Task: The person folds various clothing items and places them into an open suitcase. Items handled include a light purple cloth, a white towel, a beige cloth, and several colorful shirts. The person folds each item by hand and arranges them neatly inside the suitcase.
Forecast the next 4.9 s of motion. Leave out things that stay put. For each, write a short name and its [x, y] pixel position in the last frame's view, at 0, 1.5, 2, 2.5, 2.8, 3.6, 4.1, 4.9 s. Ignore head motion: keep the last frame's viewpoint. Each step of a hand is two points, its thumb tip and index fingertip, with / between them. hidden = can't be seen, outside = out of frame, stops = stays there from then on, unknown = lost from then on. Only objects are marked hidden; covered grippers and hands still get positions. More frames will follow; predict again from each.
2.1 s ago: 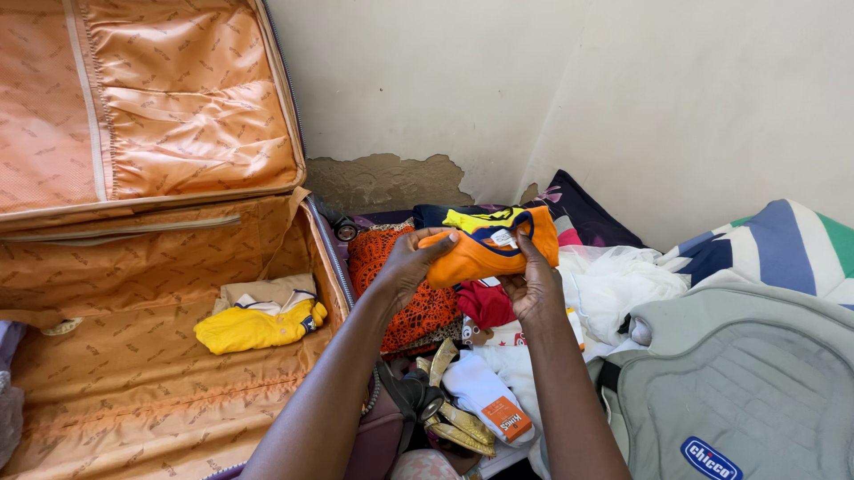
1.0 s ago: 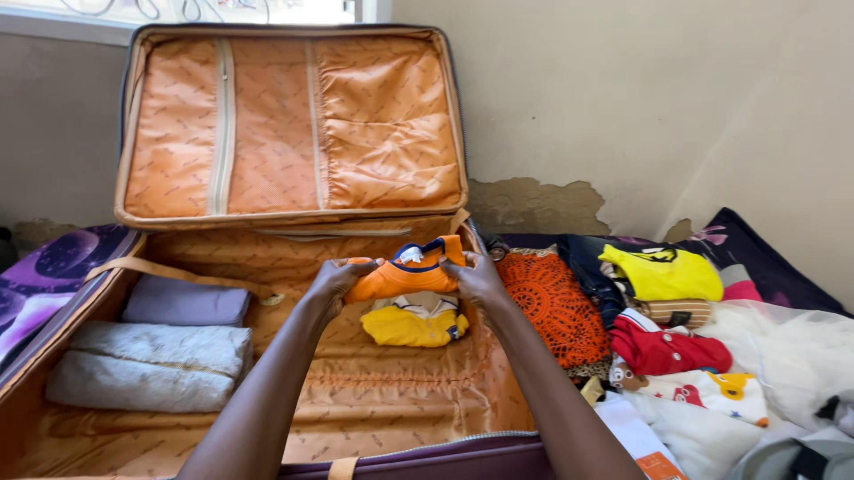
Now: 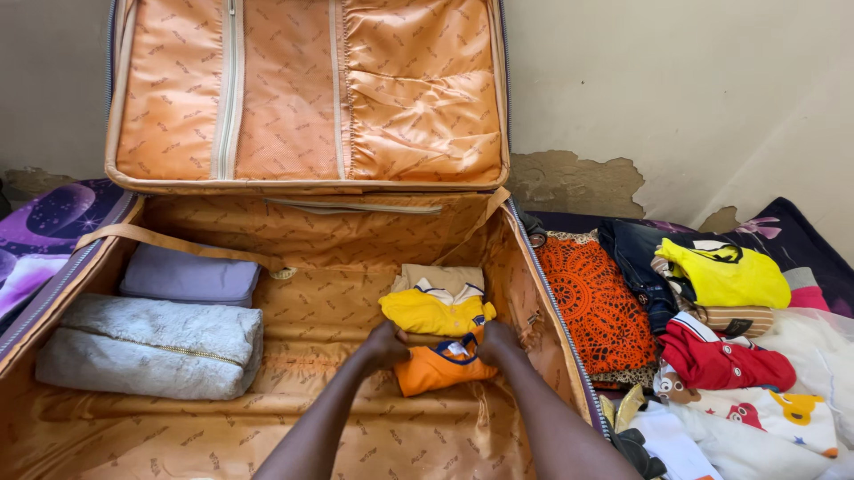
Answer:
orange shirt with navy collar: [443, 367] [445, 356] [484, 394] stops
red polo shirt with white collar: [723, 361] [723, 361] [723, 361] [723, 361] [723, 361] [723, 361] [749, 370] [790, 311]
left hand: [410, 354]/[403, 341] [446, 355]/[433, 316] [436, 268]/[416, 241] [682, 315]/[646, 263] [745, 347]/[710, 294] [699, 357]/[673, 302] [686, 361]/[665, 307] [694, 288]/[658, 288]
right hand: [475, 347]/[486, 335] [463, 388]/[464, 323] [463, 287]/[494, 225] [731, 348]/[802, 302] [749, 376]/[813, 331] [675, 378]/[755, 329] [689, 372]/[751, 340] [825, 322]/[821, 300]

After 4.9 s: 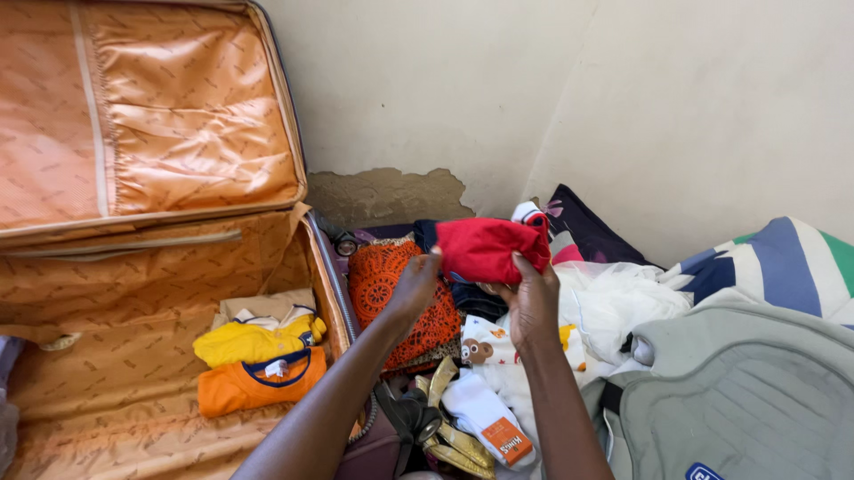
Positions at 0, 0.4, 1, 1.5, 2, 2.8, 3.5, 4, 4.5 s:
red polo shirt with white collar: [491, 249] [372, 234] [313, 238] [336, 267] [333, 247] [329, 247] [295, 225] [288, 261] [220, 334]
left hand: [435, 248]/[428, 257] [335, 218]/[358, 230] [299, 220]/[320, 214] [320, 247]/[323, 250] [306, 249]/[288, 222] [328, 243]/[331, 244] [293, 235]/[309, 238] [286, 232]/[305, 241] [226, 297]/[248, 318]
right hand: [517, 252]/[520, 238] [395, 237]/[393, 214] [389, 225]/[350, 219] [412, 247]/[372, 226] [383, 237]/[356, 218] [350, 239]/[348, 224] [284, 249]/[317, 214] [312, 247]/[333, 219] [232, 288]/[242, 280]

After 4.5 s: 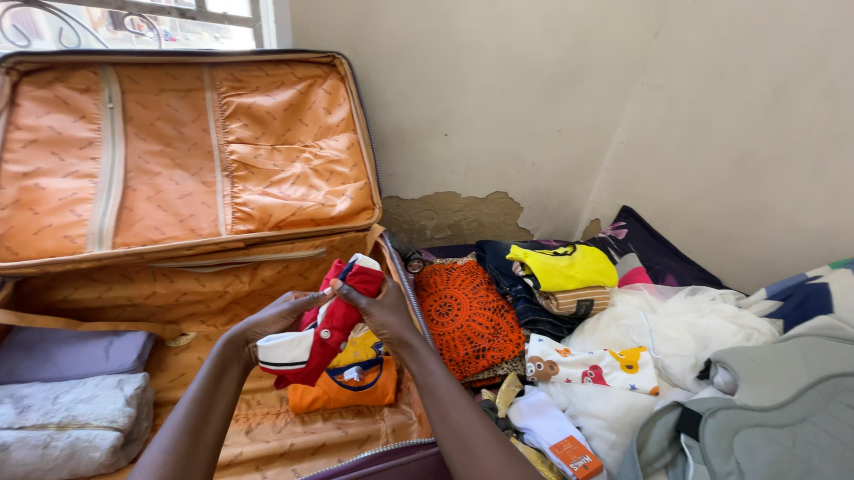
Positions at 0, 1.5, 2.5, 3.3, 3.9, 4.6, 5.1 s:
red polo shirt with white collar: [324, 324] [307, 328] [353, 396] [352, 397] [359, 412] stops
left hand: [325, 294]/[338, 313] [284, 324]/[288, 328] [333, 388]/[310, 360] [363, 449]/[365, 390] [357, 384]/[351, 358] [438, 333]/[421, 290] [523, 310]/[509, 277]
right hand: [334, 285]/[338, 279] [331, 320]/[339, 324] [393, 379]/[391, 339] [398, 434]/[391, 422] [357, 379]/[356, 340] [507, 321]/[520, 272] [548, 317]/[564, 278]

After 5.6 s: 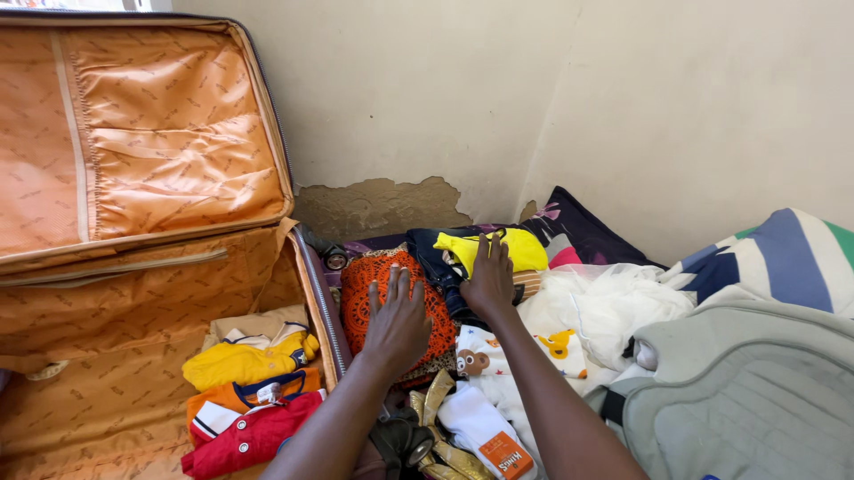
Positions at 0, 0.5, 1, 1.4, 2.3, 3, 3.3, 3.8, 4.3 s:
bright yellow Mickey Mouse shirt: [491, 249] [511, 249] [476, 219] [401, 233] [178, 303] [187, 333] [183, 342] [169, 348] [191, 334]
left hand: [425, 321]/[415, 284] [429, 323]/[414, 288] [420, 277]/[410, 279] [317, 236]/[353, 237] [33, 290]/[126, 282] [109, 328]/[133, 318] [103, 338]/[140, 332] [102, 346]/[123, 323] [122, 349]/[131, 324]
right hand: [467, 284]/[484, 235] [488, 253]/[503, 243] [515, 219]/[506, 213] [466, 235]/[445, 223] [286, 254]/[270, 255] [256, 314]/[261, 295] [250, 316]/[249, 298] [248, 323]/[251, 313] [276, 312]/[266, 314]

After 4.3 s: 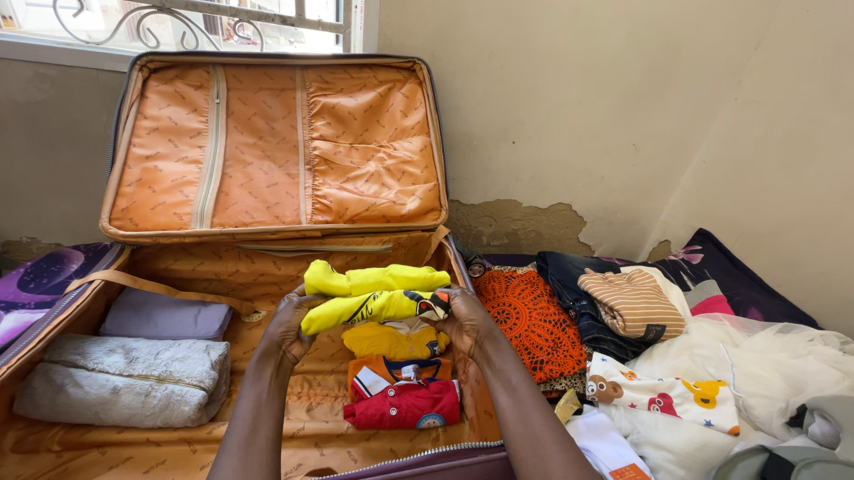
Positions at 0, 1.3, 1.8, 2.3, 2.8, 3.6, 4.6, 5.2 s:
bright yellow Mickey Mouse shirt: [375, 295] [376, 295] [377, 292] [380, 287] [378, 291] [378, 270] [368, 284] [348, 304]
left hand: [327, 297]/[332, 280] [335, 286]/[340, 288] [335, 285]/[341, 275] [336, 289]/[340, 271] [323, 285]/[316, 278] [327, 277]/[330, 266] [313, 277]/[318, 258] [313, 283]/[308, 286]
right hand: [433, 290]/[424, 290] [414, 293]/[417, 290] [425, 284]/[424, 274] [432, 283]/[424, 265] [441, 272]/[425, 268] [418, 278]/[428, 267] [404, 304]/[411, 264] [381, 311]/[399, 309]

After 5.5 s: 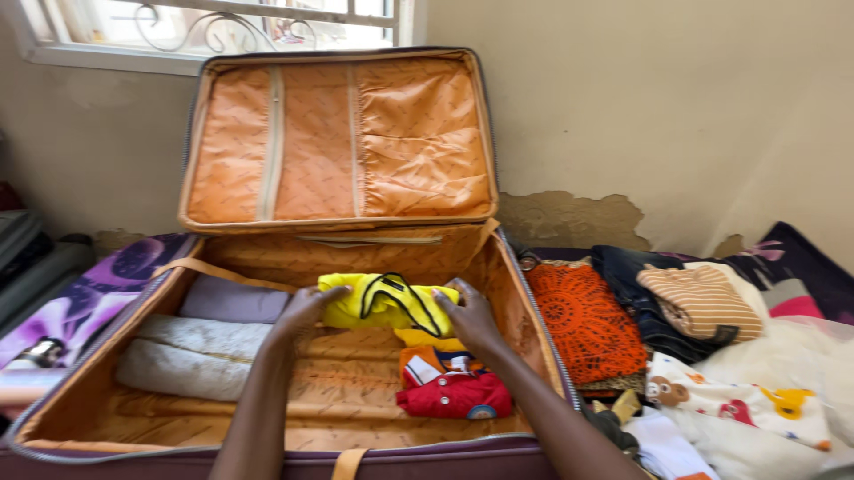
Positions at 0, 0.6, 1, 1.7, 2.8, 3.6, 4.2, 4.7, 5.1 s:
bright yellow Mickey Mouse shirt: [387, 303] [389, 316] [415, 320] [474, 416] [469, 434] [469, 434] [469, 434] [469, 434] hidden
tan striped garment: [701, 301] [701, 301] [701, 301] [701, 301] [701, 301] [701, 301] [688, 267] [688, 272] [696, 266]
left hand: [345, 289]/[346, 293] [346, 307]/[347, 316] [365, 313]/[370, 320] [413, 404]/[409, 400] [410, 324]/[403, 290] [620, 297]/[630, 259] [592, 295]/[608, 263] [596, 298]/[604, 265] [600, 300]/[596, 266]
right hand: [433, 291]/[438, 299] [427, 314]/[434, 315] [452, 310]/[465, 322] [516, 408]/[522, 388] [505, 306]/[516, 256] [667, 318]/[692, 277] [673, 310]/[672, 265] [676, 311]/[675, 269] [697, 297]/[710, 273]

